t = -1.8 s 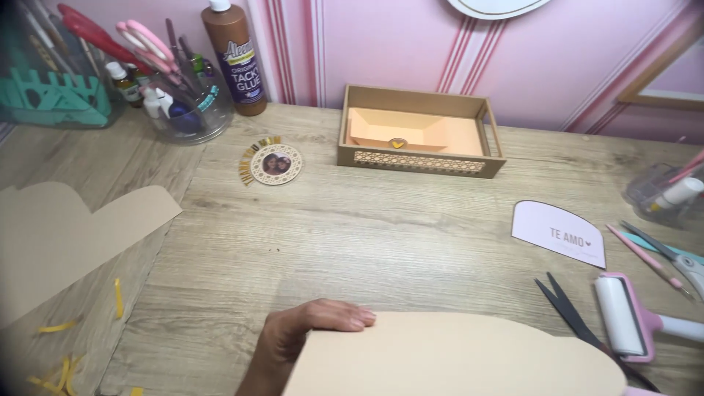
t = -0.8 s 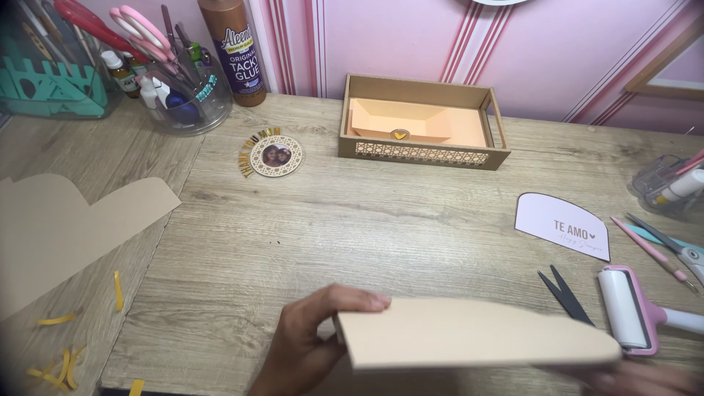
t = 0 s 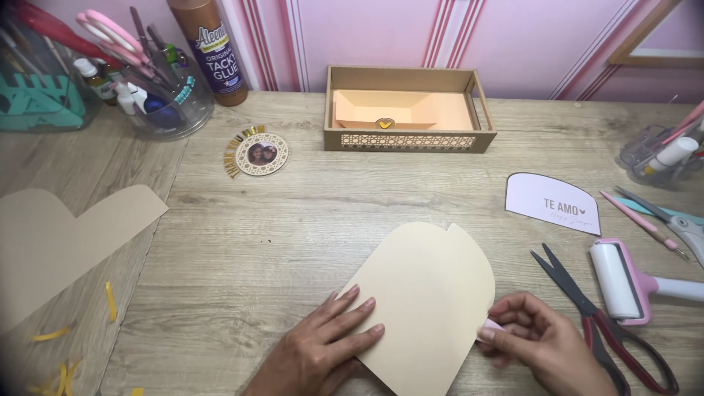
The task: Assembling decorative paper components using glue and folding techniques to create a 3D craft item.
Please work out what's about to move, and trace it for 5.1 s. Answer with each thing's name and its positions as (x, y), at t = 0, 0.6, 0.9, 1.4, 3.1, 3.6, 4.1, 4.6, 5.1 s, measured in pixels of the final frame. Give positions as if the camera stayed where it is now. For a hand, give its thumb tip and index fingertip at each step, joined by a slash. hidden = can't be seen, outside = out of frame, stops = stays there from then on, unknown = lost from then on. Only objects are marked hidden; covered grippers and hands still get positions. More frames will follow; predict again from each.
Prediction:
layered arch-shaped card with plaid, beige and grey panels: (424, 306) (423, 298) (426, 296) (403, 259) (364, 196) (425, 198) (396, 224) (403, 226) (405, 232)
pink spatula tool: (491, 329) (496, 340) (493, 333) (555, 273) hidden (563, 307) (499, 286) (494, 297) (498, 299)
left hand: (366, 358)/(381, 330) (369, 355)/(379, 324) (370, 356)/(379, 324) (325, 302)/(336, 280) (332, 277)/(346, 245) (326, 273)/(328, 237) (367, 284)/(334, 257) (377, 272)/(343, 248) (399, 289)/(389, 273)
right hand: (486, 336)/(493, 319) (489, 353)/(492, 327) (498, 335)/(501, 324) (632, 312)/(619, 293) unknown

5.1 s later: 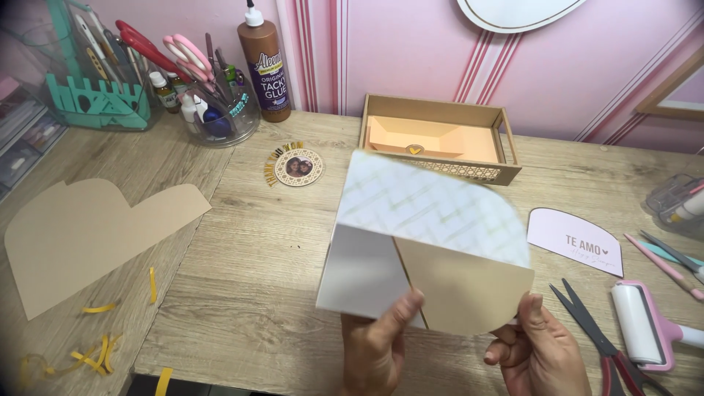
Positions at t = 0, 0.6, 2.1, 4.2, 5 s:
layered arch-shaped card with plaid, beige and grey panels: (424, 246) (422, 244) (427, 248) (406, 213) (403, 241)
left hand: (414, 299)/(405, 284) (416, 294)/(373, 257) (382, 269)/(346, 246) (398, 304)/(403, 262) (393, 290)/(411, 275)
right hand: (534, 298)/(497, 284) (540, 307)/(502, 302) (541, 308)/(488, 300) unknown

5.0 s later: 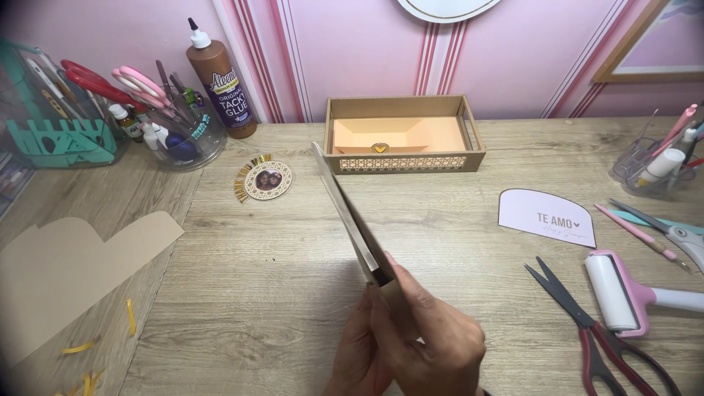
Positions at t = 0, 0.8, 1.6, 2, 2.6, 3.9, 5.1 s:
layered arch-shaped card with plaid, beige and grey panels: (368, 242) (513, 318) (416, 240) (414, 217) (397, 200) (396, 201) (375, 62)
left hand: (369, 291)/(386, 274) outside/(349, 328) (404, 305)/(374, 284) (411, 306)/(355, 342) (357, 269)/(324, 214) (370, 244)/(359, 240) (340, 76)/(331, 74)
right hand: (382, 293)/(398, 264) (462, 279)/(448, 262) (452, 280)/(446, 267) (458, 258)/(448, 250) (426, 256)/(428, 226) (425, 255)/(427, 244) (401, 97)/(417, 91)

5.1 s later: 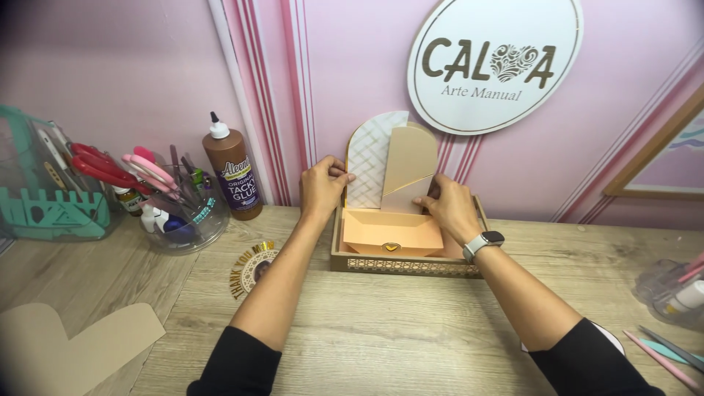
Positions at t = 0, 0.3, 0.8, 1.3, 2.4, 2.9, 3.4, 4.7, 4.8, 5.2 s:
layered arch-shaped card with plaid, beige and grey panels: (391, 165) (390, 164) (389, 163) (410, 155) (377, 293) (361, 292) (356, 297) (365, 324) stops
lilac TE AMO card: (605, 335) (605, 335) (605, 335) (605, 335) (605, 335) (574, 353) (566, 350) outside outside outside
left hand: (354, 176)/(345, 173) (350, 172)/(344, 171) (348, 175)/(342, 173) (347, 182)/(342, 171) (333, 299)/(325, 283) (315, 289)/(315, 275) (316, 304)/(320, 288) (316, 317)/(317, 301) stops
right hand: (415, 200)/(432, 196) (413, 200)/(429, 197) (412, 199)/(429, 199) (450, 220)/(470, 203) (549, 345)/(547, 305) (586, 365)/(585, 324) (586, 323)/(586, 318) outside/(477, 377) outside/(476, 377) outside/(516, 393)

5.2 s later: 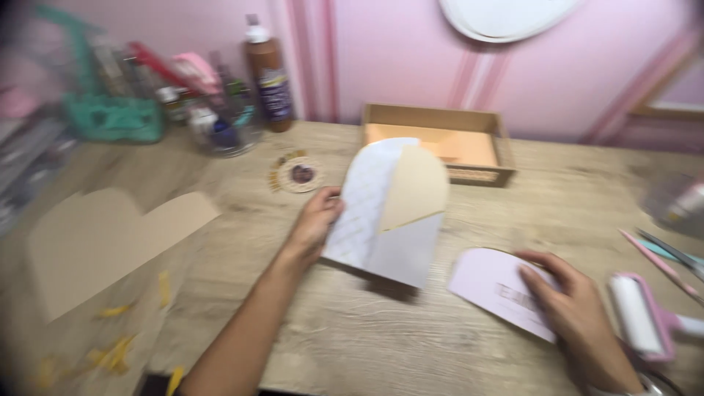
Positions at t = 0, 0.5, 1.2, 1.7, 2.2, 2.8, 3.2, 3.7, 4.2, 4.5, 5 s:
layered arch-shaped card with plaid, beige and grey panels: (388, 212) (372, 241) (372, 241) (372, 241) (372, 241) (371, 246) (354, 253) (319, 266) (283, 278) stops
lilac TE AMO card: (504, 290) (483, 330) (480, 329) (519, 280) (552, 288) (552, 288) (552, 288) (552, 288) (552, 288) (551, 280) (547, 270)
beige stepped-arch cardstock cutout: (101, 242) (101, 242) (101, 242) (101, 242) (118, 240) (57, 226) (168, 250) (348, 288) (422, 325) (422, 323) (421, 317)
left hand: (344, 206)/(345, 195) (386, 284)/(389, 267) (462, 373)/(473, 357) (400, 351)/(393, 320) (85, 239)/outside outside unknown
right hand: (520, 270)/(513, 258) (498, 319)/(498, 292) (499, 343)/(523, 287) (535, 305)/(529, 272) (442, 268)/(441, 231) (408, 223)/(426, 216) (399, 225)/(414, 193) (389, 225)/(379, 209) (514, 334)/(516, 299) (536, 310)/(560, 252) (551, 270)/(562, 217)

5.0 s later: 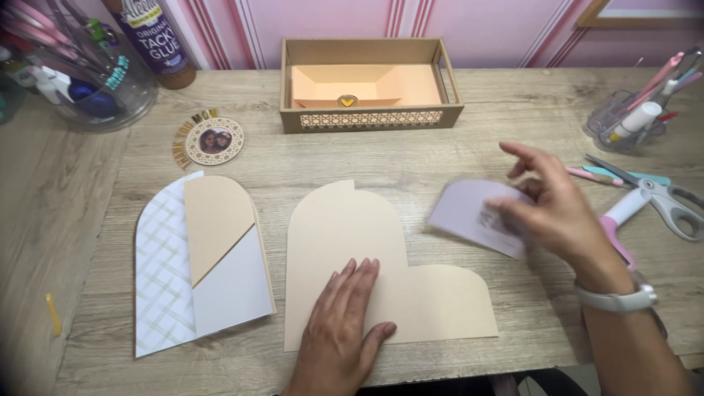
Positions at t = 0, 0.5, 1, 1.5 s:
lilac TE AMO card: (482, 218) (436, 291) (442, 284) (439, 281)
beige stepped-arch cardstock cutout: (363, 277) (349, 269) stops
left hand: (393, 323)/(374, 264) (401, 340)/(388, 262) (402, 342)/(398, 262) (404, 337)/(394, 263)
right hand: (491, 209)/(501, 148) (462, 294)/(455, 255) (490, 336)/(492, 307) (489, 333)/(487, 311)

